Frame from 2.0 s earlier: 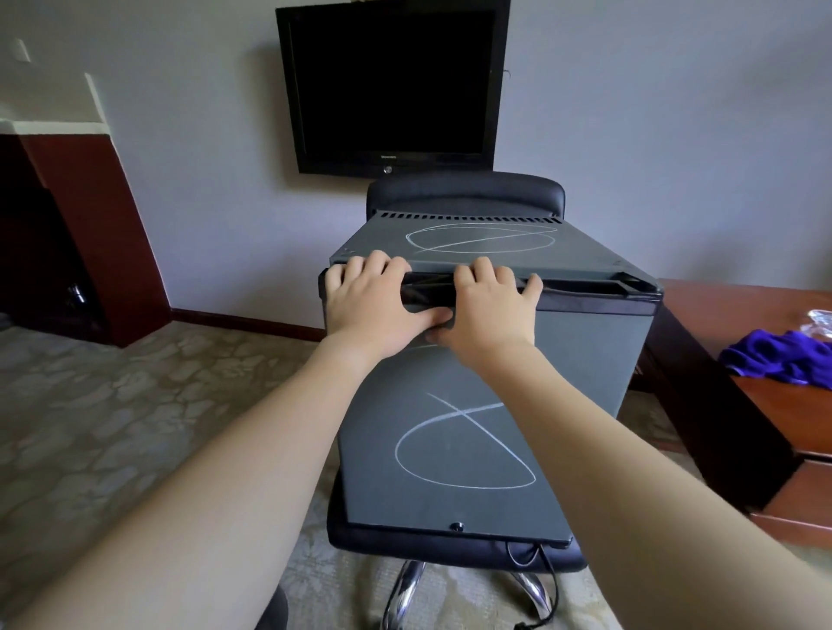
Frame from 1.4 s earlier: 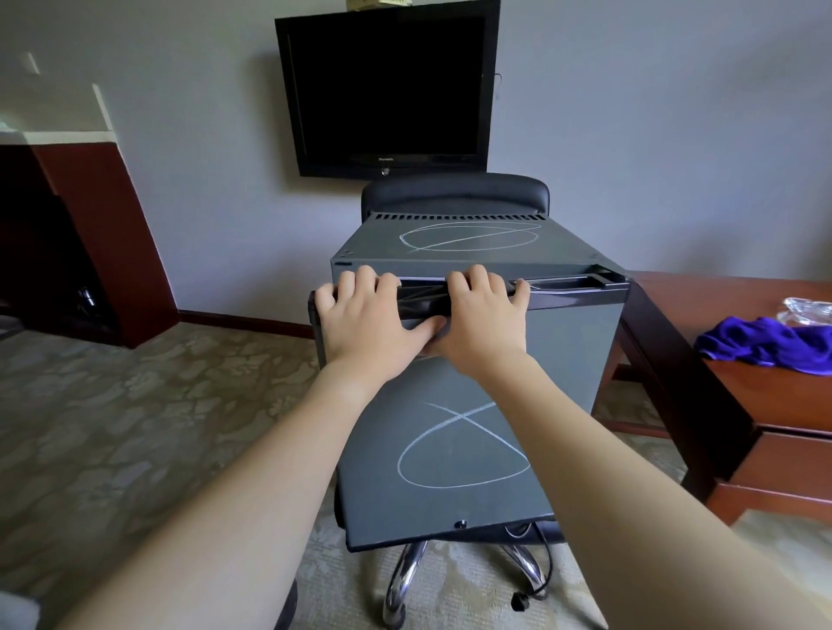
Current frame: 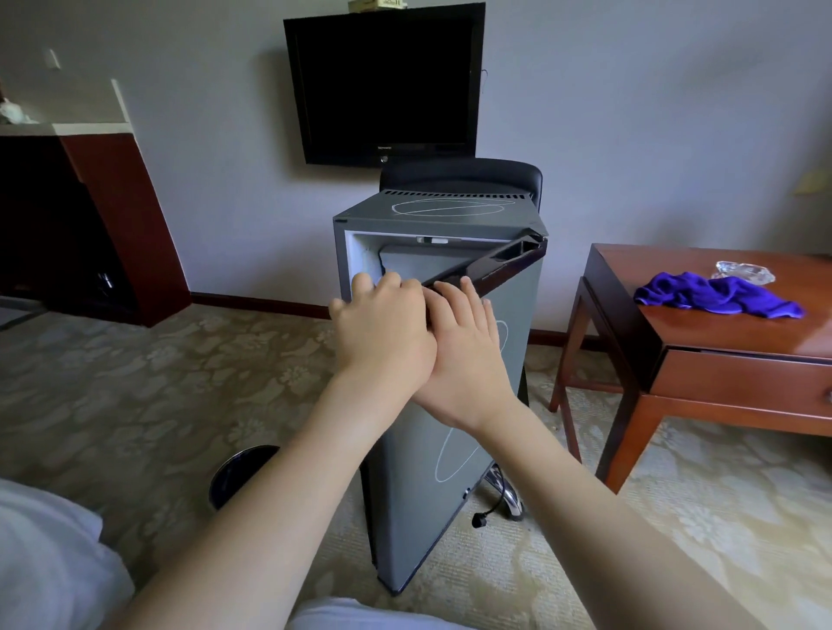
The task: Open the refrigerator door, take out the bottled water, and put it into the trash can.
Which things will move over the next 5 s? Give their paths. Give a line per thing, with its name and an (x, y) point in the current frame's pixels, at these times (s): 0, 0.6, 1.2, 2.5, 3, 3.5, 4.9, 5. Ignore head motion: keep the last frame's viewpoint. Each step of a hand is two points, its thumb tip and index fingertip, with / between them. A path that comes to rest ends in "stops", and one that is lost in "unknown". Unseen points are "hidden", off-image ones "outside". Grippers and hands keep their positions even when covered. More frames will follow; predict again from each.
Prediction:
mini fridge door: (449, 422) (481, 466) (506, 460) (511, 466) (577, 442) (603, 413) (552, 397) (552, 397)
left hand: (411, 305)/(412, 291) (512, 376)/(506, 336) (562, 321)/(551, 345) (558, 329)/(552, 361) (701, 340)/(674, 330) (643, 329)/(663, 280) (412, 361)/(392, 335) (408, 361)/(389, 338)
right hand: (388, 357)/(416, 288) (469, 389)/(498, 336) (496, 388)/(547, 340) (542, 428)/(581, 368) (710, 413)/(723, 353) (799, 357)/outside (437, 360)/(452, 337) (435, 359)/(451, 339)

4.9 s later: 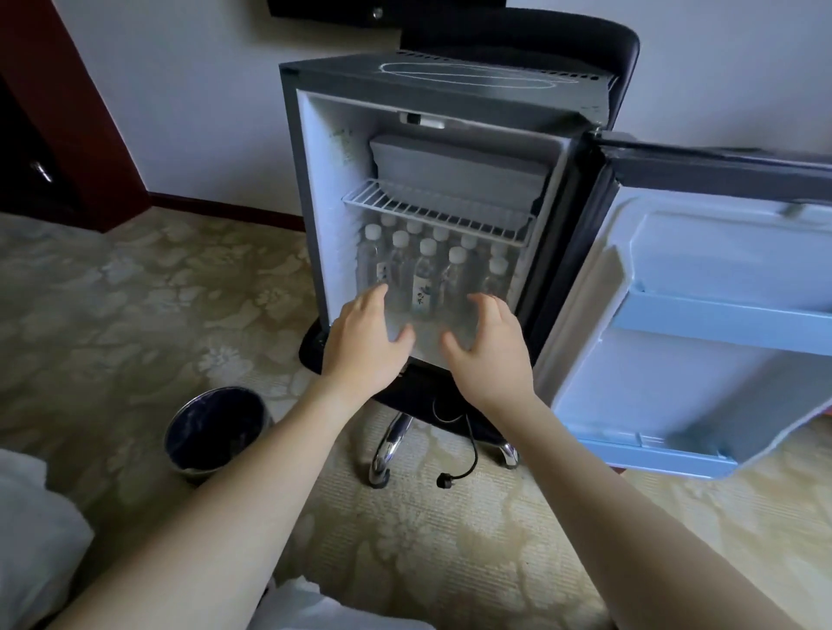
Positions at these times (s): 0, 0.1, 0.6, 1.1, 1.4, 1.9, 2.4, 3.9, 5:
clear white-capped bottle: (424, 279) (424, 279) (424, 279) (427, 269) (425, 278) (420, 305) (397, 314) (159, 399) (221, 432)
clear white-capped bottle: (452, 287) (452, 287) (452, 287) (453, 280) (454, 285) (452, 307) (432, 309) (197, 379) hidden
left hand: (408, 322)/(381, 280) (403, 320)/(376, 283) (413, 290)/(398, 264) (428, 276)/(426, 251) (436, 262)/(429, 261) (435, 300)/(420, 287) (415, 316)/(393, 295) (169, 386)/(148, 382) (209, 377)/(188, 375)
right hand: (447, 326)/(469, 291) (442, 322)/(467, 291) (430, 294)/(469, 266) (434, 294)/(470, 266) (439, 289)/(465, 279) (433, 305)/(459, 288) (417, 318)/(435, 300) (184, 389)/(205, 369) (221, 377)/(254, 351)

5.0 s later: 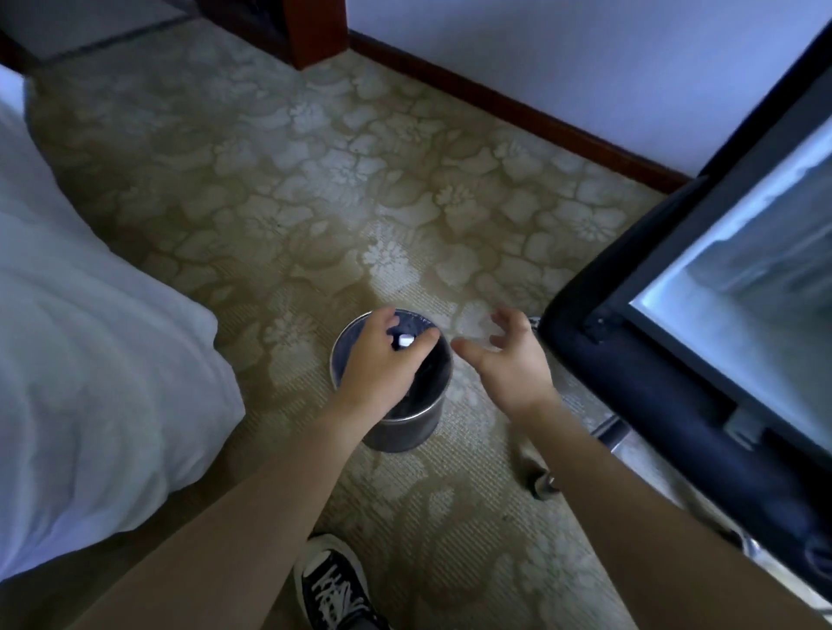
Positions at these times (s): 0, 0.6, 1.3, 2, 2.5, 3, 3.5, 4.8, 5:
clear bottle with white label: outside outside outside (791, 218) (806, 223) (801, 259) (811, 333) (369, 314) (372, 327)
clear bottle with red-marked label: outside outside outside outside outside outside outside (413, 319) (410, 330)
left hand: (434, 326)/(397, 305) outside/(806, 268) outside (799, 270)/(763, 231) (818, 280)/(795, 229) (829, 321)/(822, 283) outside (389, 345)/(359, 308) (387, 351)/(362, 325)
right hand: (454, 335)/(497, 303) outside outside (815, 282)/outside (798, 300)/outside outside outside (389, 339)/(422, 302) (388, 348)/(418, 315)

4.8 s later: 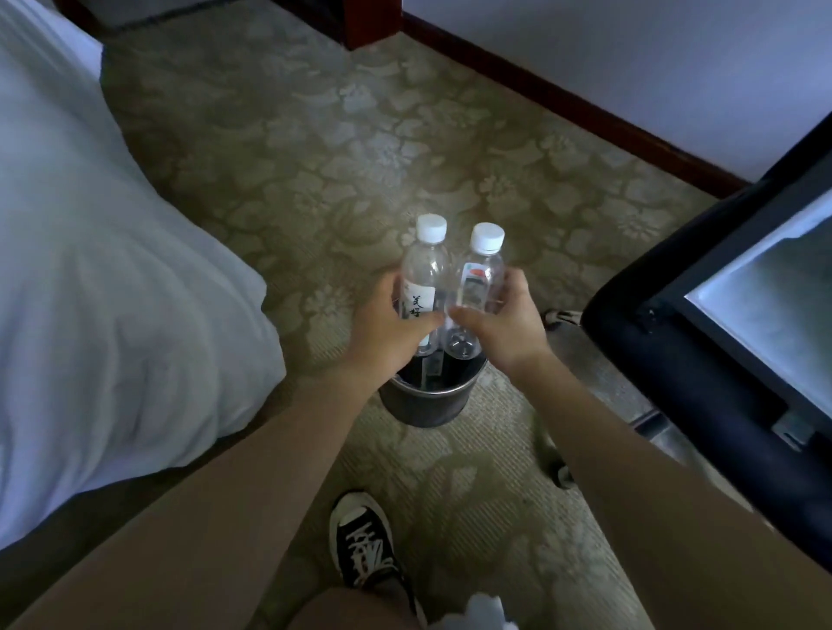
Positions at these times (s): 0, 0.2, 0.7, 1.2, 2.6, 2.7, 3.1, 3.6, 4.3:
clear bottle with white label: (422, 286) (420, 300) (420, 346) (420, 346) (420, 346) (420, 346) hidden hidden hidden
clear bottle with red-marked label: (473, 291) (462, 304) (442, 357) hidden hidden hidden hidden hidden hidden
left hand: (446, 315)/(419, 276) (438, 322)/(415, 296) (430, 325)/(403, 303) (526, 276)/(504, 247) outside outside outside outside outside
right hand: (448, 307)/(481, 276) (440, 319)/(470, 291) (444, 319)/(474, 301) (551, 277)/(594, 250) outside outside outside outside outside

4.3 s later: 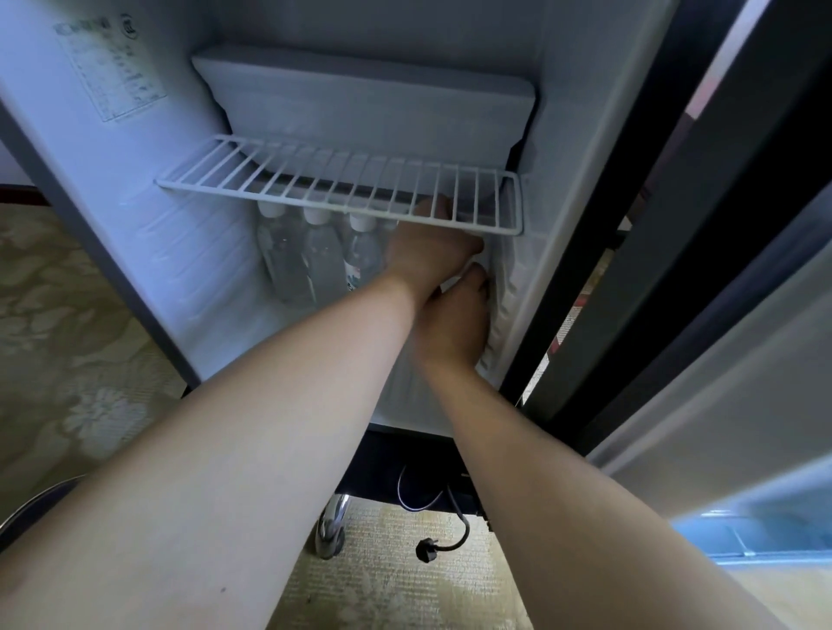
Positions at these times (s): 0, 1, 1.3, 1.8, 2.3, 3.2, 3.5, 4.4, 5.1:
clear white-capped bottle: (449, 253) (282, 425) outside outside outside outside outside hidden hidden
clear white-capped bottle: (458, 299) (353, 470) outside outside outside (27, 557) (12, 578) hidden hidden
left hand: (486, 244)/(466, 228) (294, 372)/(298, 358) (117, 527)/(110, 511) outside outside outside outside outside (259, 480)/(212, 374)
right hand: (440, 281)/(466, 267) (355, 398)/(378, 394) (217, 533)/(254, 535) outside outside (12, 526)/(44, 501) (4, 527)/(64, 474) outside (331, 480)/(440, 333)

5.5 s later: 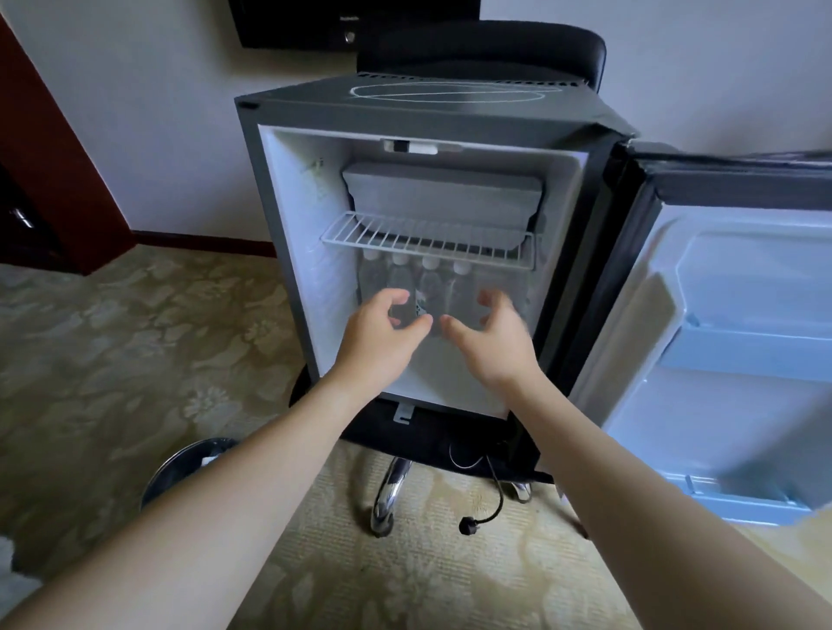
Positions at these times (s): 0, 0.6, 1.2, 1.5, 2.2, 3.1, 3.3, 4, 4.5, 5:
clear water bottle: (429, 288) (430, 288) (443, 297) (442, 311) (427, 382) (556, 383) (642, 395) outside outside outside
clear water bottle: (460, 294) (462, 290) (476, 300) (476, 314) (469, 384) (679, 418) (800, 442) outside outside outside
left hand: (427, 310)/(408, 288) (436, 291)/(428, 272) (451, 299)/(433, 285) (449, 311)/(433, 296) (451, 381)/(431, 373) (686, 444)/(628, 425) outside/(806, 475) outside outside outside
right hand: (442, 312)/(478, 290) (441, 293)/(465, 271) (449, 299)/(477, 278) (449, 316)/(477, 291) (454, 384)/(474, 358) (702, 469)/(758, 386) outside outside outside outside

